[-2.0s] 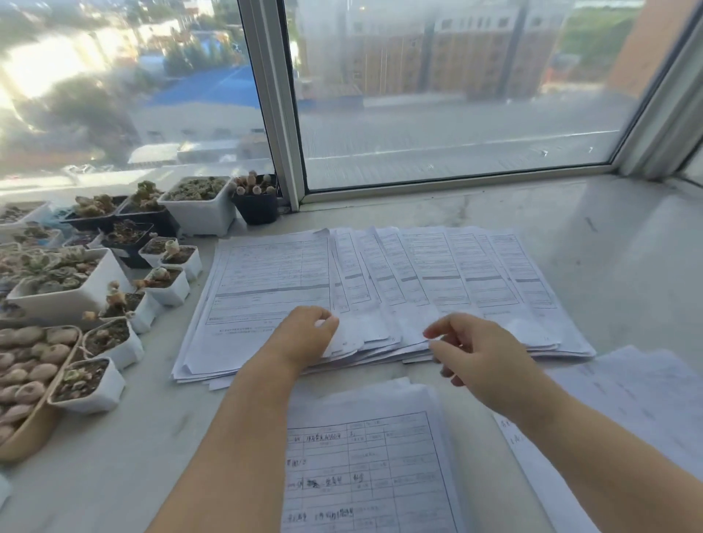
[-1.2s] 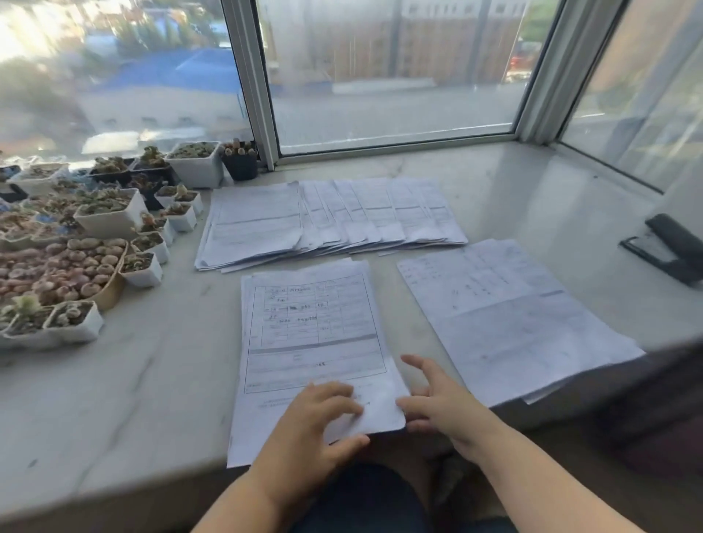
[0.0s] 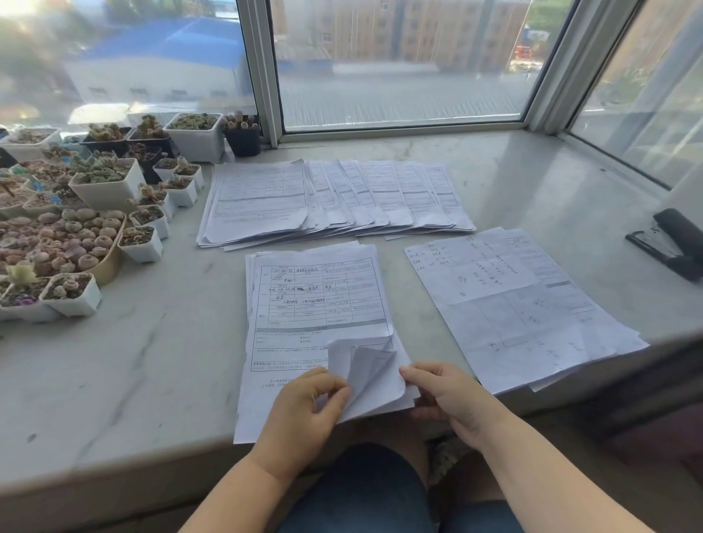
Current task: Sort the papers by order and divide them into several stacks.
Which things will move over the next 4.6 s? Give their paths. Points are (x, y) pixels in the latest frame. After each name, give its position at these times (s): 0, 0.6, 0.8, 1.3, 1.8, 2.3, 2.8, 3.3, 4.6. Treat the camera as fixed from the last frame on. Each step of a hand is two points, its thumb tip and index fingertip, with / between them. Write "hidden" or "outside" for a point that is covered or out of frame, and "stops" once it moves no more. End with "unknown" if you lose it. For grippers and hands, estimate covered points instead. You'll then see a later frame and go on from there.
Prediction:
printed form with dark handwriting: (316, 333) (316, 335) (316, 331) (420, 206) (428, 125) (360, 156) (330, 149) (378, 148) (353, 236)
left hand: (349, 391)/(351, 405) (376, 417)/(367, 390) (348, 401)/(357, 376) (342, 295)/(356, 291) (333, 212)/(324, 194) (348, 224)/(339, 213) (345, 230)/(334, 212) (293, 201)/(297, 194) (317, 226)/(327, 206)
right hand: (396, 366)/(386, 380) (389, 381)/(390, 385) (410, 331)/(412, 353) (476, 251)/(466, 242) (433, 165)/(431, 154) (384, 183)/(382, 179) (364, 187)/(366, 182) (378, 165)/(371, 156) (346, 204)/(351, 210)

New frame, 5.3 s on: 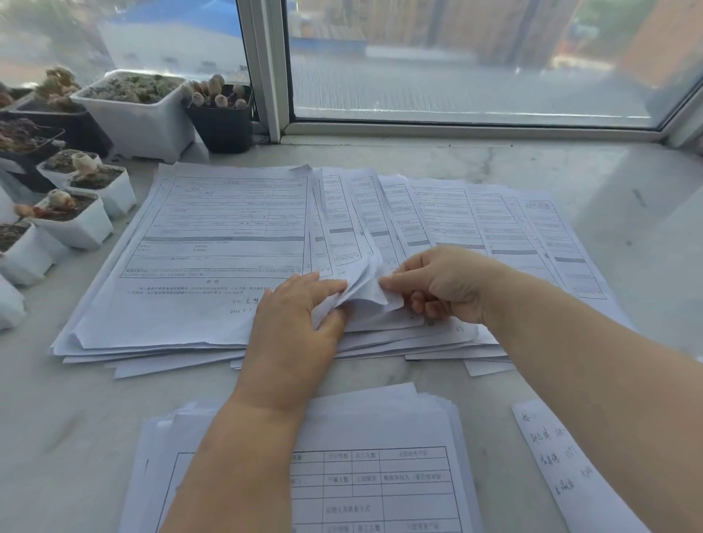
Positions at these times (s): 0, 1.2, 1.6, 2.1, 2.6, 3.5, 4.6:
printed form with table: (341, 489) (341, 489) (341, 489) (298, 478) (316, 482) (300, 455) (579, 199)
fanned row of printed forms: (341, 253) (362, 265) (362, 265) (362, 265) (362, 265) (362, 265) (379, 258)
left hand: (346, 300)/(352, 284) (441, 415)/(442, 370) unknown
right hand: (378, 287)/(394, 290) outside outside outside outside unknown

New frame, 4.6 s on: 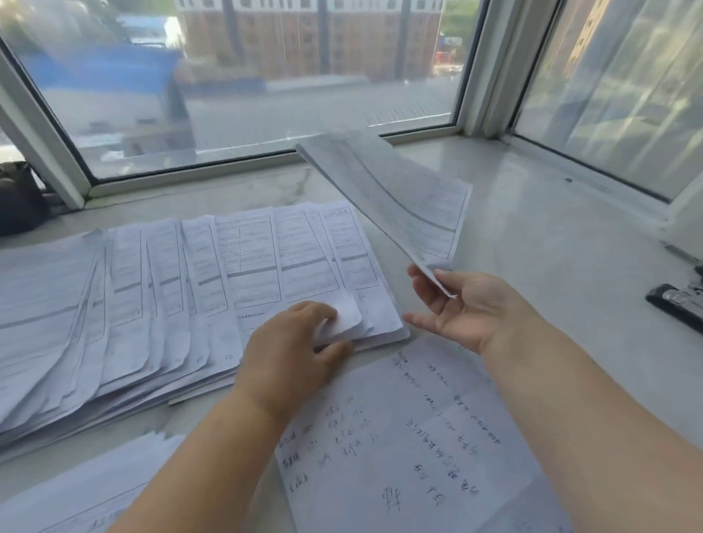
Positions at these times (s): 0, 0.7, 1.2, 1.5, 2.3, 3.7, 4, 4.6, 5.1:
printed form with table: (395, 198) (397, 191) (411, 194) (364, 192) (422, 198) (478, 230) (407, 224) (395, 245) (446, 205)
fanned row of printed forms: (187, 302) (196, 300) (196, 298) (196, 302) (173, 306) (208, 295) (207, 295) (203, 297) (200, 301)
left hand: (353, 338)/(338, 310) (332, 322)/(322, 341) (324, 313)/(302, 333) (272, 292)/(267, 314) (248, 279)/(244, 279) (360, 348)/(356, 342) (380, 337)/(345, 292) (374, 334)/(354, 297) (355, 318)/(325, 266)
right hand: (427, 279)/(417, 271) (424, 271)/(418, 255) (429, 267)/(427, 253) (400, 264)/(395, 256) (441, 296)/(424, 294) (561, 234)/(554, 239) (445, 269)/(429, 269) (416, 271)/(411, 279) (463, 283)/(462, 275)

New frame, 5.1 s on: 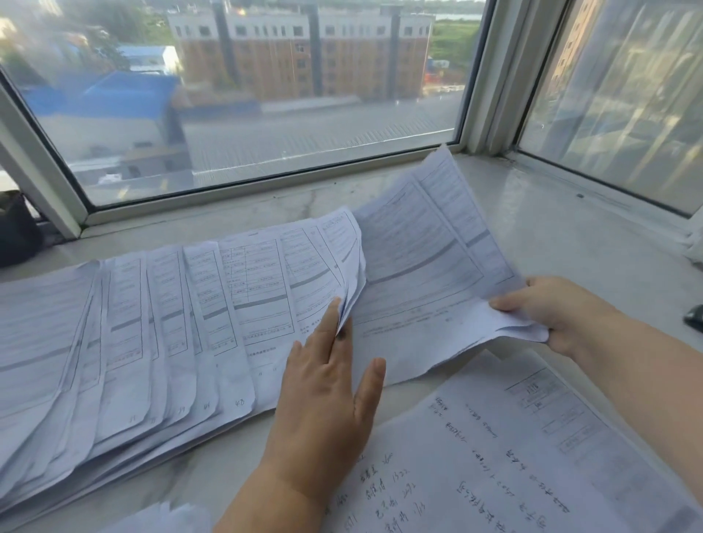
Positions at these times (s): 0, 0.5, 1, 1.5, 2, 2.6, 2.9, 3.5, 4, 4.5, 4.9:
printed form with table: (467, 225) (381, 250) (399, 273) hidden hidden hidden hidden hidden hidden hidden hidden
printed form with filled-in table: outside outside outside outside outside outside outside outside outside outside (676, 350)
thin paper stack with creased handwritten top sheet: (494, 467) (494, 467) (494, 467) (494, 467) (494, 467) (494, 467) (494, 467) (494, 467) (494, 467) (494, 467) (456, 519)
fanned row of printed forms: (203, 335) (201, 336) (192, 302) stops
left hand: (383, 358)/(345, 299) (394, 377)/(371, 331) (375, 360)/(371, 352) outside unknown
right hand: (488, 308)/(486, 300) (398, 316)/(392, 303) (486, 275)/(484, 276) unknown

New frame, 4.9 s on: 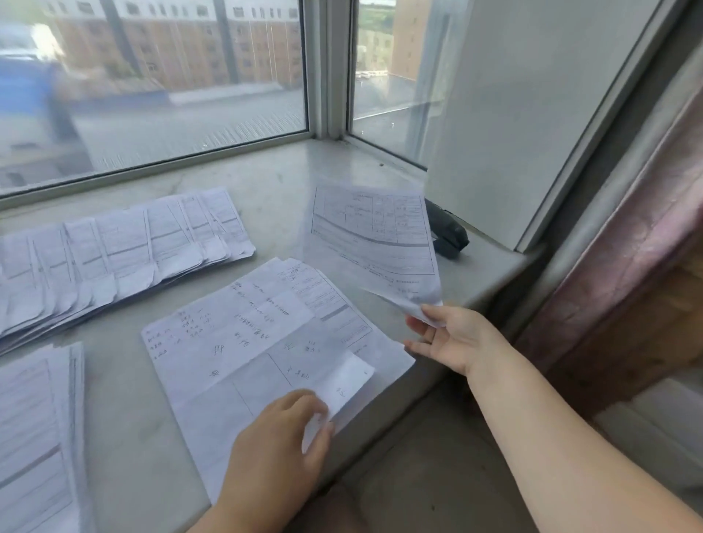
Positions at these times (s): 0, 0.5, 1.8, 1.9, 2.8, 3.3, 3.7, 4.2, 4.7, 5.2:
printed form with filled-in table: (371, 242) (349, 246) (379, 282) (349, 308) (347, 301) (347, 301) (347, 301) (347, 301) (347, 301) hidden
printed form with dense text and signature: (27, 456) (27, 456) (27, 456) (27, 456) (27, 456) (27, 456) (105, 438) (121, 437) (145, 292) (226, 133)
thin paper stack with creased handwritten top sheet: (269, 357) (265, 362) (226, 347) (226, 346) (272, 360) stops
left hand: (335, 418)/(333, 415) (337, 415)/(324, 377) (267, 414)/(269, 382) (278, 406)/(271, 359) outside/(100, 496) outside outside outside outside outside
right hand: (415, 312)/(410, 302) (410, 318)/(403, 305) (457, 299)/(454, 301) (430, 319)/(424, 320) (157, 510)/(157, 531) outside outside outside (71, 390)/(31, 384) (137, 219)/(128, 208)

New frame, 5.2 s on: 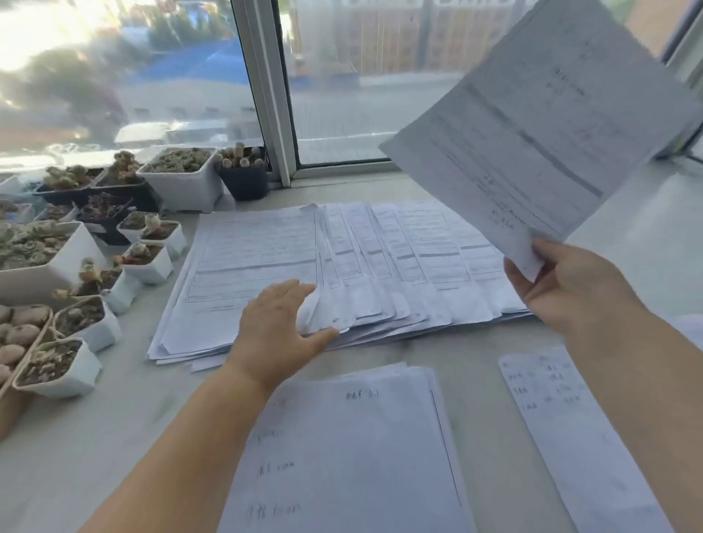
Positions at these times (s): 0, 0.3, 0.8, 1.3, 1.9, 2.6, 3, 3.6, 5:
printed form with dense text and signature: (538, 132) (381, 156) (348, 200) (338, 187) (331, 192) (398, 183) (406, 228) (352, 294) hidden
fanned row of printed forms: (351, 269) (351, 271) (332, 273) (326, 272) (327, 265) (332, 272) (262, 275) (344, 255) (383, 362)
left hand: (337, 328)/(315, 285) (335, 331)/(319, 308) (318, 329)/(312, 307) (329, 334)/(316, 300) (284, 303)/(275, 292) (297, 330)/(287, 271) (218, 285)/(227, 304) (306, 329)/(316, 294) outside
right hand: (527, 242)/(527, 227) (404, 251)/(397, 242) (365, 267)/(355, 262) (359, 262)/(351, 255) (356, 267)/(347, 261) (412, 241)/(400, 234) (454, 244)/(428, 242) (351, 272)/(347, 276) outside

